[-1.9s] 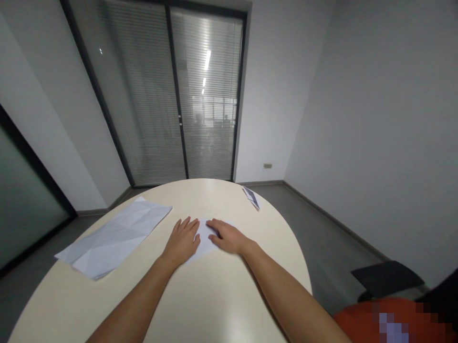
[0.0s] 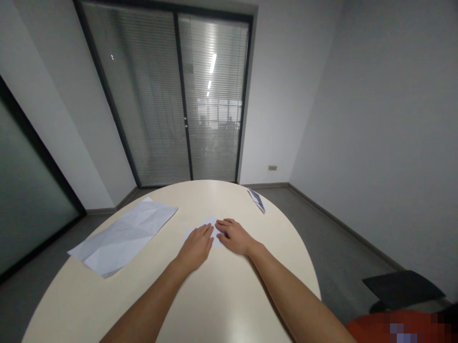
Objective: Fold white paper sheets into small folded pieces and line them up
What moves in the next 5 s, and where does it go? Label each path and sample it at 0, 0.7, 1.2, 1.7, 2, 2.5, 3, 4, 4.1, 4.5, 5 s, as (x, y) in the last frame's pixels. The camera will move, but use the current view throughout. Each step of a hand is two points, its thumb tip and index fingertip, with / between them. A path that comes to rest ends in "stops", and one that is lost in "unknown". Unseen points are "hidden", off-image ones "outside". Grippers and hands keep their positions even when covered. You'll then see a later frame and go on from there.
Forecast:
white folded paper sheet: (215, 235) (217, 231) (217, 231) (218, 231) (219, 230) (217, 230) (209, 229) (204, 230) (205, 230) (206, 229) (207, 227)
left hand: (212, 237)/(215, 228) (210, 235)/(208, 227) (209, 237)/(211, 228) (209, 241)/(219, 233) (210, 241)/(218, 233) (208, 240)/(217, 231) (200, 232)/(200, 224) (189, 230)/(189, 226) (190, 230)/(190, 227) (187, 233)/(192, 235) (201, 236)/(200, 232)
right hand: (218, 235)/(212, 225) (230, 225)/(229, 220) (231, 225)/(230, 221) (231, 225)/(226, 219) (230, 226)/(224, 225) (223, 232)/(224, 231) (215, 236)/(223, 222) stops

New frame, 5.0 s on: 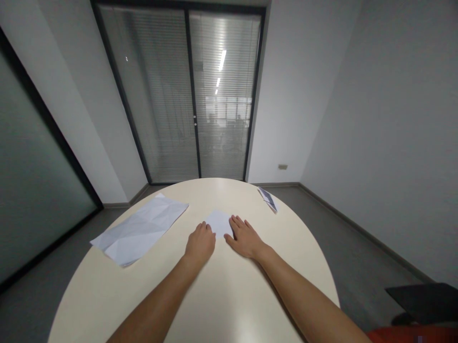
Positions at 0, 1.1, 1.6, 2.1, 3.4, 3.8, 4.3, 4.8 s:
left hand: (212, 234)/(211, 229) (214, 236)/(213, 228) (212, 235)/(211, 231) (208, 230)/(209, 231) (200, 230)/(200, 224) (201, 230)/(207, 225) (221, 238)/(221, 230) (218, 236)/(215, 229)
right hand: (225, 235)/(230, 219) (228, 236)/(229, 221) (232, 234)/(229, 226) (234, 226)/(231, 224) (241, 224)/(234, 219) (210, 252)/(211, 229) (224, 239)/(226, 222) (227, 241)/(227, 244)

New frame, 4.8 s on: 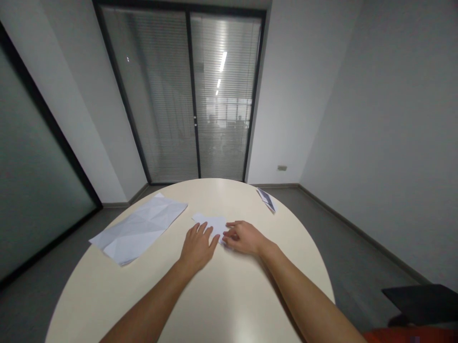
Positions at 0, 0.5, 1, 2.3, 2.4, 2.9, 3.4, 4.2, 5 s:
left hand: (217, 236)/(213, 229) (214, 242)/(220, 232) (221, 245)/(219, 237) (207, 227)/(209, 223) (206, 227)/(207, 223) (201, 228)/(201, 222) (199, 230)/(202, 225) (203, 233)/(203, 235) (201, 234)/(205, 236)
right hand: (225, 240)/(225, 243) (230, 239)/(224, 231) (224, 239)/(220, 239) (233, 225)/(231, 224) (234, 223)/(232, 221) (239, 224)/(236, 215) (239, 224)/(238, 224) (232, 231)/(234, 232) (223, 238)/(224, 221)

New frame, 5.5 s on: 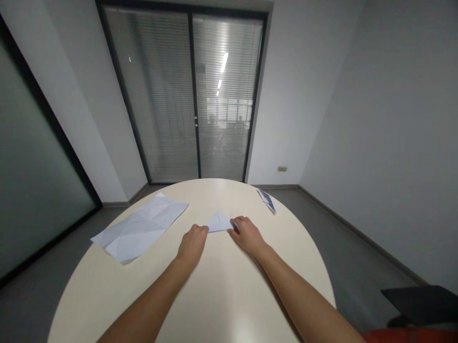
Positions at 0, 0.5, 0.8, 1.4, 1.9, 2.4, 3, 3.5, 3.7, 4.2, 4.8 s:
white folded paper sheet: (219, 223) (220, 223) (219, 223) (222, 221) (224, 225) (218, 226) (221, 230) (222, 234) (222, 234) (224, 236) (226, 234)
left hand: (202, 234)/(206, 236) (201, 234)/(205, 233) (202, 233)/(206, 232) (202, 230)/(206, 228) (210, 232)/(211, 224) (208, 231)/(207, 220) (217, 236)/(218, 228) (218, 241)/(220, 230) (217, 242)/(219, 229) (217, 242)/(223, 233) (219, 243)/(223, 236)
right hand: (230, 230)/(230, 225) (234, 227)/(233, 222) (237, 228)/(232, 224) (243, 219)/(236, 216) (239, 219)/(228, 211) (228, 231)/(217, 223) (224, 240)/(218, 224) (222, 245)/(220, 223) (223, 240)/(221, 222) (225, 225)/(222, 219) (234, 229)/(229, 220)

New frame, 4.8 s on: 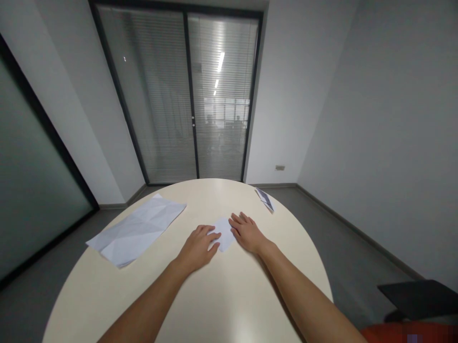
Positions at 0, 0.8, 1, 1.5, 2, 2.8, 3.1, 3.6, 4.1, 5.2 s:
left hand: (217, 244)/(221, 236) (216, 241)/(219, 235) (216, 243)/(221, 237) (217, 242)/(222, 241) (217, 239)/(222, 239) (215, 245)/(218, 247) (215, 248)/(220, 247) (217, 248)/(219, 248) (218, 245)/(221, 244) (211, 232)/(210, 233)
right hand: (232, 229)/(227, 220) (223, 254)/(219, 229) (227, 254)/(222, 236) (228, 245)/(226, 241) (235, 240)/(229, 239) (235, 241)/(232, 238) (228, 243)/(226, 237) (226, 260)/(220, 234) (228, 240)/(226, 241) (229, 231)/(223, 224)

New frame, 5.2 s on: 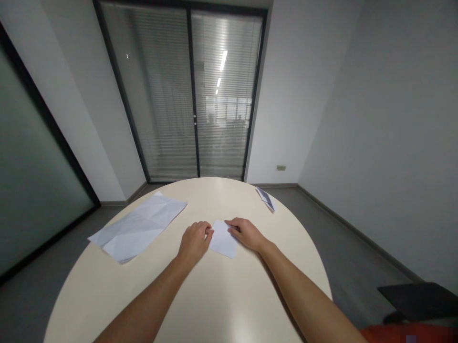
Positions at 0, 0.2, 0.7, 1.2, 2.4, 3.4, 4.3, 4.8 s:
white folded paper sheet: (223, 239) (223, 240) (225, 241) (227, 242) (227, 246) (220, 223) (223, 235) (224, 238)
left hand: (211, 230)/(211, 231) (213, 233)/(217, 226) (216, 239)/(221, 235) (217, 242)/(220, 237) (219, 246)/(223, 229) (206, 219)/(206, 218) (213, 245)/(217, 241) (216, 248)/(221, 242)
right hand: (229, 229)/(223, 223) (228, 231)/(222, 226) (236, 225)/(232, 223) (233, 229)/(232, 227) (228, 226)/(230, 218) (228, 227)/(225, 215) (241, 235)/(227, 236) (225, 234)/(218, 221)

